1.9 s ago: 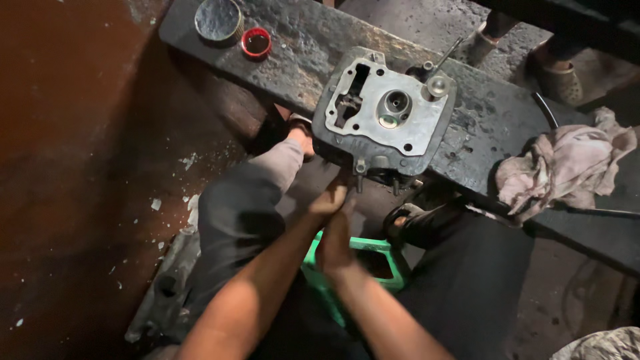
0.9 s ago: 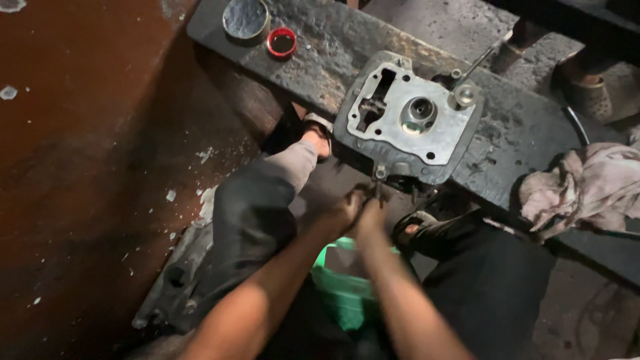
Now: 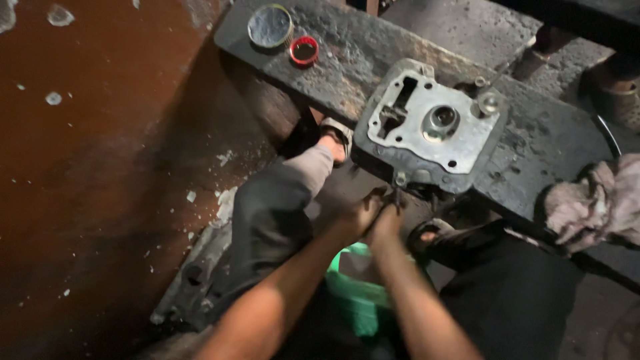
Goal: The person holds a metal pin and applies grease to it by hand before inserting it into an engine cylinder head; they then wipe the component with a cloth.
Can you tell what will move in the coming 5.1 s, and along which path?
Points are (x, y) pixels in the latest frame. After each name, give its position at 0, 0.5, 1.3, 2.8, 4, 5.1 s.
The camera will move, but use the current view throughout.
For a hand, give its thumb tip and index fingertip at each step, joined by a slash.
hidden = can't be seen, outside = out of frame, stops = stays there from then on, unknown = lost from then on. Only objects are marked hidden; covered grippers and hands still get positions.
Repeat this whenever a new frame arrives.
metal engine valve: (432, 134) (433, 137) (412, 136) (408, 145) (406, 142) (414, 147)
left hand: (375, 198)/(381, 196) (377, 204)/(380, 211) (365, 193)/(371, 197) (365, 212)/(377, 220) (361, 219)/(372, 223) (374, 195)/(381, 200)
right hand: (384, 206)/(378, 202) (404, 190)/(396, 188) (372, 202)/(371, 195) (374, 197)/(380, 192) (392, 181)/(384, 177) (375, 211)/(369, 208)

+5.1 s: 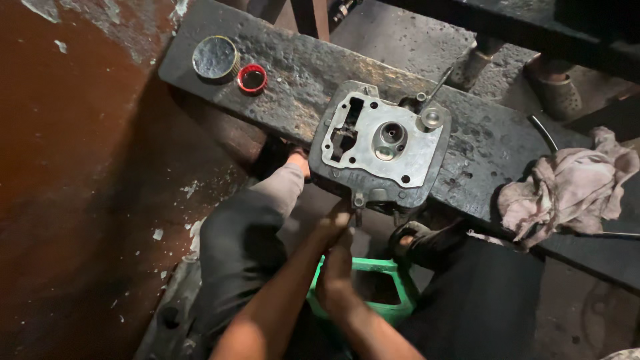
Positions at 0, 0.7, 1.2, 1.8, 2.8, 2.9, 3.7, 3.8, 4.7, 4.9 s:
metal engine valve: (385, 152) (389, 150) (390, 150) (390, 155) (385, 151) (389, 150) (390, 142) (387, 147) (385, 142) (386, 139)
left hand: (351, 205)/(360, 208) (348, 217)/(358, 224) (346, 219)/(356, 221) (348, 211)/(358, 221) (347, 223)/(359, 228) (348, 223)/(357, 230) (353, 224)/(358, 227) (349, 217)/(358, 218) (223, 87)/(191, 44) (238, 97)/(210, 43)
right hand: (356, 219)/(349, 217) (360, 207)/(359, 204) (372, 202)/(365, 201) (357, 223)/(347, 220) (357, 208)/(352, 205) (358, 210)/(353, 206) (358, 200)/(352, 199) (355, 206)/(349, 203) (372, 224)/(372, 216) (366, 215)/(374, 211)

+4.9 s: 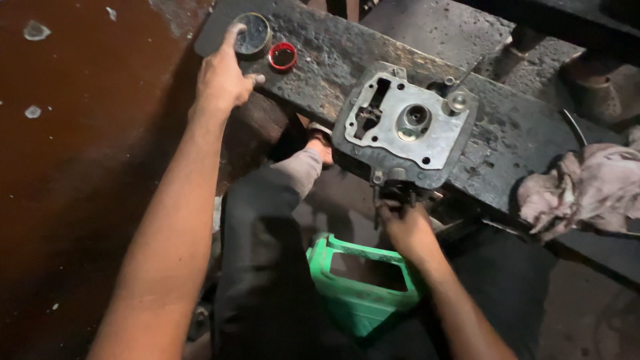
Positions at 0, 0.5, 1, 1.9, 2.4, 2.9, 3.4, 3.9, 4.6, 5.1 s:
metal engine valve: (407, 133) (403, 133) (400, 136) (398, 130) (399, 131) (396, 130) (390, 138) (394, 117) (386, 134) (389, 138)
left hand: (264, 82)/(241, 28) (260, 83)/(240, 42) (271, 75)/(238, 25) (395, 181)/(394, 130) (393, 184)/(391, 129) (407, 191)/(400, 128) (323, 167)/(300, 148) (347, 179)/(358, 177) (365, 214)/(368, 220) (364, 216)/(369, 221)
right hand: (381, 208)/(389, 205) (377, 212)/(381, 202) (376, 210)/(381, 200) (372, 201)/(376, 191) (372, 201)/(376, 186) (373, 207)/(376, 197) (367, 209)/(373, 198) (386, 183)/(375, 182) (378, 190)/(369, 190) (375, 189)/(367, 187)

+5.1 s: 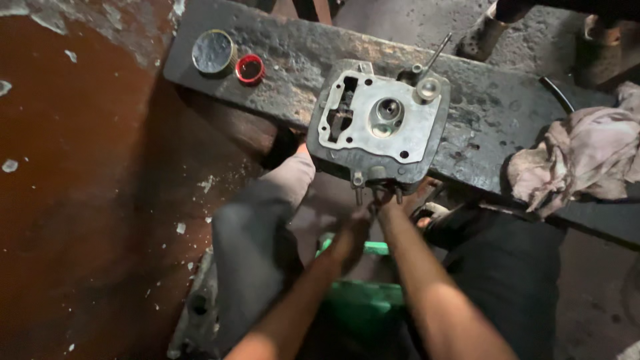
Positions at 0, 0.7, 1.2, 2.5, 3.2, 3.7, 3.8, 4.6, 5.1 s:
metal engine valve: (381, 129) (382, 131) (387, 132) (391, 139) (386, 135) (387, 143) stops
right hand: (374, 183)/(366, 182) (372, 196)/(365, 194) (383, 186)/(375, 187) (364, 201)/(362, 201) (364, 199)/(361, 200) (378, 186)/(372, 191) (375, 198)/(369, 203) (377, 188)/(369, 190) (370, 199)/(366, 197)

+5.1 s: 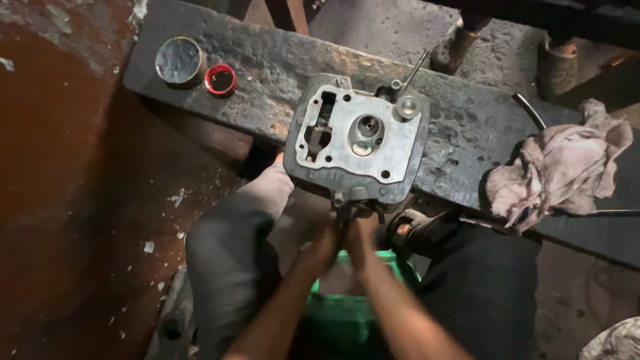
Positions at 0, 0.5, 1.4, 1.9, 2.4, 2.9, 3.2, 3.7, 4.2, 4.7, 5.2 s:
left hand: (336, 213)/(349, 217) (338, 206)/(351, 212) (336, 210)/(344, 208) (343, 253)/(343, 236) (203, 114)/(167, 61) (203, 113)/(171, 67) (203, 114)/(171, 71) (310, 162)/(294, 110) (360, 194)/(351, 149) (363, 201)/(335, 137) (359, 200)/(345, 148)
right hand: (350, 203)/(346, 201) (350, 211)/(338, 208) (346, 213)/(341, 206) (359, 200)/(354, 196) (390, 222)/(385, 214) (346, 230)/(350, 214) (345, 223)/(350, 210) (350, 226)/(350, 219) (346, 218)/(350, 217) (352, 220)/(352, 213) (342, 223)/(343, 209)

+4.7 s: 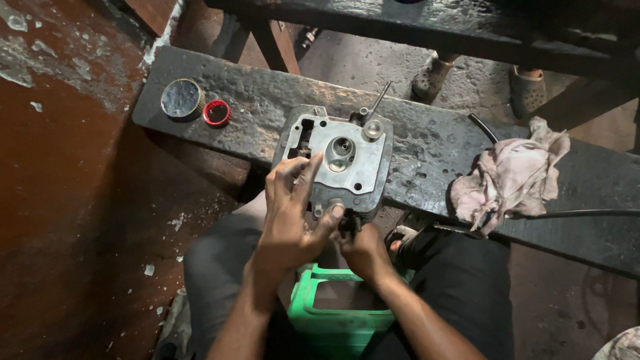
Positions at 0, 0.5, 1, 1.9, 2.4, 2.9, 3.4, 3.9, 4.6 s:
metal engine valve: (337, 164) (341, 160) (338, 161) (331, 156) (349, 156) (355, 152) (355, 155) (348, 167) (354, 158)
left hand: (341, 210)/(316, 155) (337, 209)/(325, 164) (351, 197)/(307, 138) (454, 206)/(428, 176) (333, 227)/(329, 223) (336, 221)/(329, 212) (341, 221)/(342, 220) (336, 217)/(340, 217) (331, 228)/(340, 228)
right hand: (340, 233)/(340, 226) (331, 235)/(332, 223) (331, 239)/(331, 234) (323, 235)/(330, 226) (333, 251)/(338, 237) (362, 228)/(367, 221) (347, 224)/(343, 223) (330, 242)/(325, 242) (350, 204)/(343, 204)

